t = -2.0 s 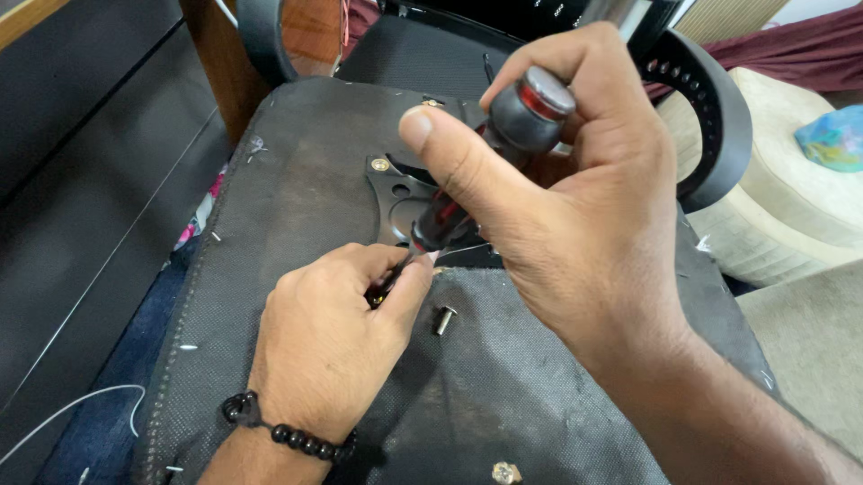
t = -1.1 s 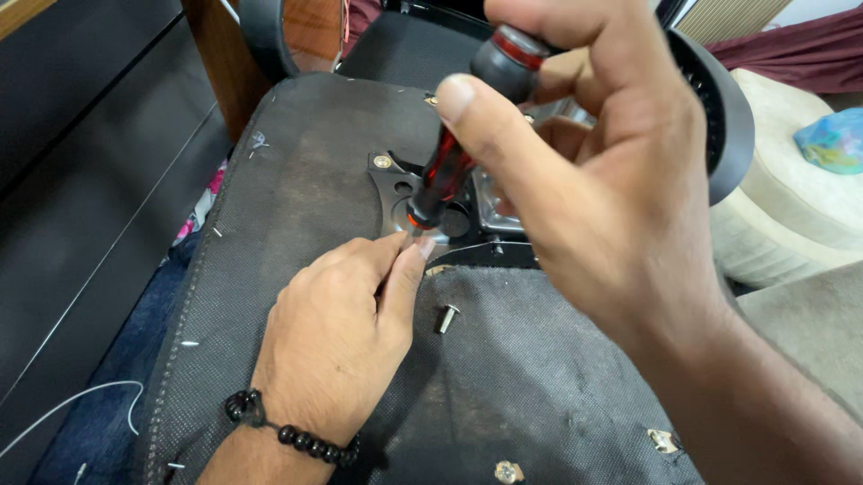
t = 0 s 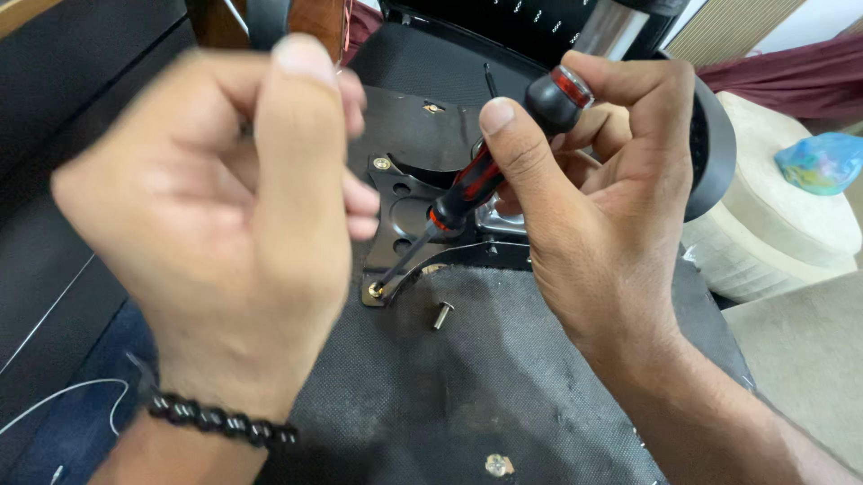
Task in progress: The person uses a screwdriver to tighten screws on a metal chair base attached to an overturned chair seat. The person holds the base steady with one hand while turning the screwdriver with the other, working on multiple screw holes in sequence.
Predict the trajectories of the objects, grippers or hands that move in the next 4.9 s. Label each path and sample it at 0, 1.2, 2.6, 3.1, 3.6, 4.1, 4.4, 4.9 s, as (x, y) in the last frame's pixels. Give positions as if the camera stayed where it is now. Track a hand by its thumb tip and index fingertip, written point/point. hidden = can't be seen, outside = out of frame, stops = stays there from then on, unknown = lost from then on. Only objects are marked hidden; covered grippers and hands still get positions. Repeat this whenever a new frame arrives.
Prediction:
red and black screwdriver: (475, 186) (437, 185) (520, 231) (463, 159) (523, 217) (655, 315) (622, 340) (617, 360)
silver bolt with dark head: (442, 315) (442, 315) (442, 315) (442, 315) (442, 315) (451, 305) (455, 300) (463, 290)
left hand: (325, 66)/(350, 116) (456, 264)/(445, 277) (374, 251)/(398, 236) (417, 271)/(416, 245) (436, 279)/(416, 272) (453, 306)/(425, 238) (468, 311)/(437, 254) (454, 288)/(457, 273)
right hand: (506, 122)/(570, 77) (479, 145)/(454, 39) (626, 165)/(598, 125) (529, 67)/(490, 25) (561, 135)/(538, 122) (747, 324)/(720, 301) (726, 368)/(690, 355) (695, 367)/(641, 364)

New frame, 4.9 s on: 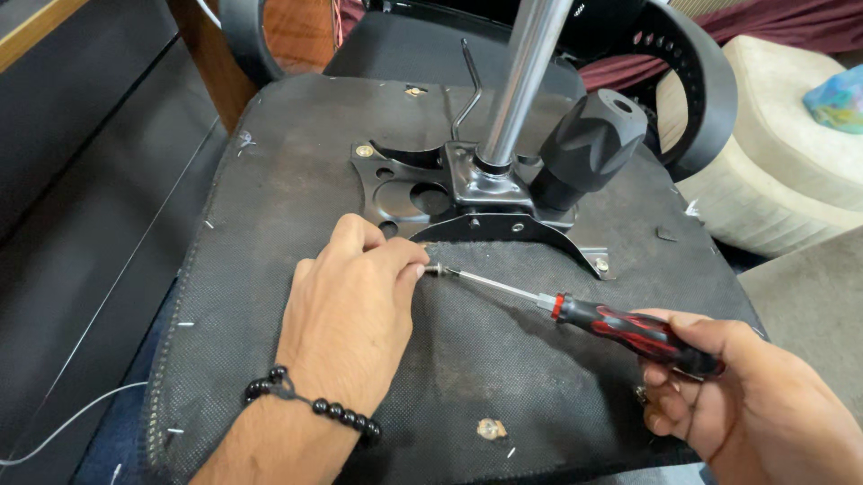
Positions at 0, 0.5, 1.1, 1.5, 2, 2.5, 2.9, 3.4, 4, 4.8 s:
red and black screwdriver: (607, 323) (608, 324) (804, 252) (789, 228) (750, 198) (742, 182) (727, 180) (747, 167) (738, 168) (734, 159)
silver bolt with dark head: (436, 269) (431, 264) (434, 243) stops
left hand: (420, 268)/(424, 253) (414, 261)/(426, 252) (575, 284)/(571, 264) (614, 269)/(602, 206) (613, 260)/(618, 237) (615, 254)/(617, 246) (615, 251)/(616, 242) (625, 243)/(608, 243) (631, 242)/(618, 235) (646, 250)/(638, 209)
right hand: (685, 321)/(632, 325) (696, 332)/(641, 330) outside outside/(828, 192) (812, 136)/(789, 149) (784, 130)/(763, 141) (767, 126)/(763, 117) outside/(789, 98) (841, 55)/(776, 141) (859, 51)/(790, 124)

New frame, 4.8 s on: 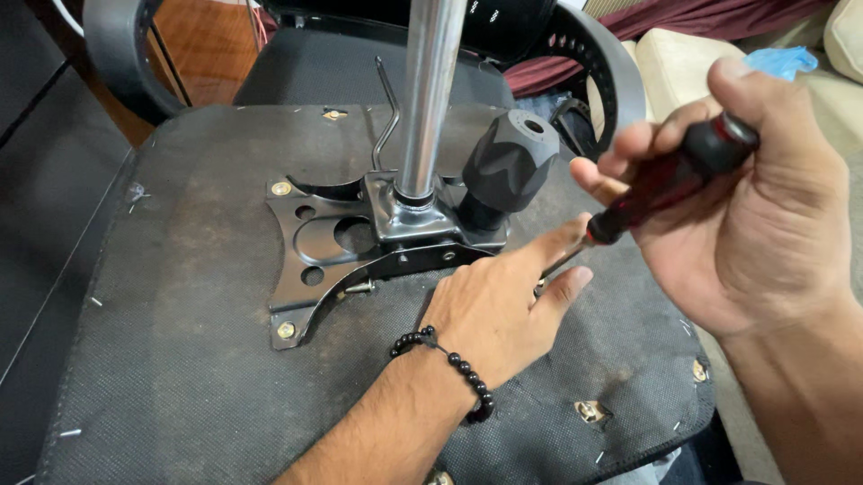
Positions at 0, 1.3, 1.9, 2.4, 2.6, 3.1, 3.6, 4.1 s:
red and black screwdriver: (645, 195) (658, 204) (647, 199) (622, 182) (620, 177) (623, 178) stops
left hand: (578, 282)/(570, 236) (652, 239)/(636, 201) (659, 236)/(594, 203) (569, 269)/(566, 243) (565, 268)/(563, 243) (568, 270)/(564, 251) stops
right hand: (748, 84)/(693, 158) (773, 89)/(709, 177) (755, 108)/(684, 165) (734, 67)/(676, 111) (701, 79)/(666, 82) (682, 129)/(681, 63) (675, 138)/(710, 84) (671, 135)/(707, 85)

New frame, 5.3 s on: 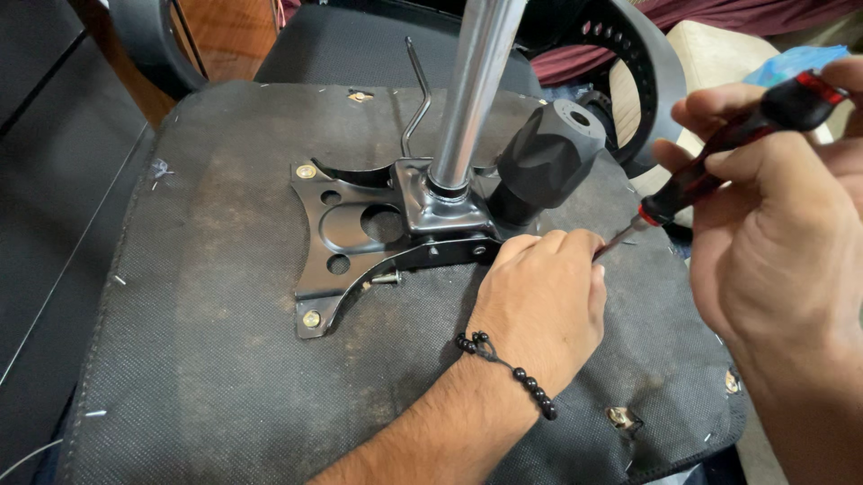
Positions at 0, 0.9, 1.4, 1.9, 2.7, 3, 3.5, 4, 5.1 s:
red and black screwdriver: (701, 172) (698, 175) (713, 172) (714, 179) (719, 176) (697, 167) (720, 192) (714, 181) (722, 189)
right hand: (737, 160)/(779, 87) (837, 82)/(752, 132) (847, 74)/(778, 135) (843, 89)/(774, 129) (852, 116)/(766, 136) (819, 79)/(758, 123) (855, 107)/(770, 150) outside/(775, 144) outside/(766, 171)

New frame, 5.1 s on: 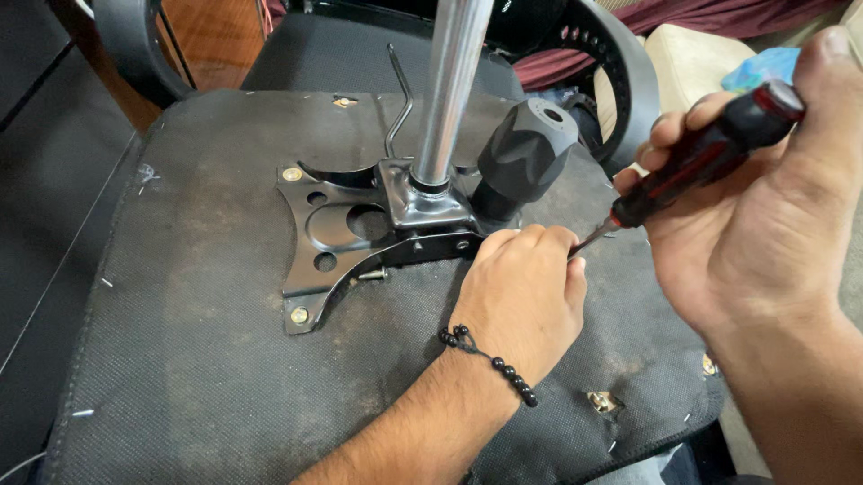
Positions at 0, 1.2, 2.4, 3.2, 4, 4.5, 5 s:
red and black screwdriver: (677, 175) (696, 190) (683, 188) (675, 183) (687, 192) (659, 176) (655, 191)
right hand: (846, 95)/(716, 157) (853, 105)/(726, 166) (817, 118)/(701, 170) (811, 97)/(712, 141) outside/(752, 130) (817, 43)/(719, 90) (767, 65)/(711, 130)

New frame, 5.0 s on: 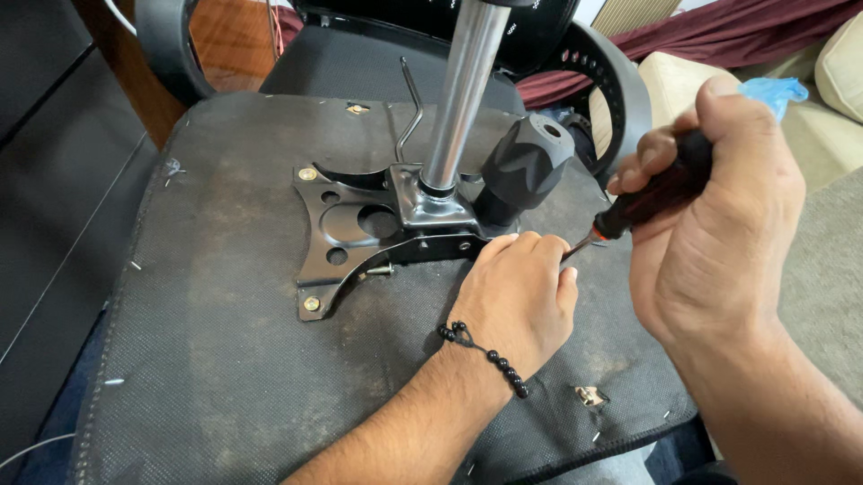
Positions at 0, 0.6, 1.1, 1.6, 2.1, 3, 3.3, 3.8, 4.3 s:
red and black screwdriver: (645, 198) (648, 185) (653, 188) (656, 191) (635, 197) (645, 166) (632, 167) (653, 180) (656, 198)
right hand: (741, 93)/(694, 147) (765, 96)/(691, 125) (775, 123)/(688, 159) (760, 108)/(674, 187) (744, 142)/(639, 182) (737, 95)/(672, 107) (646, 96)/(659, 102) (710, 118)/(677, 113) (721, 102)/(701, 129)

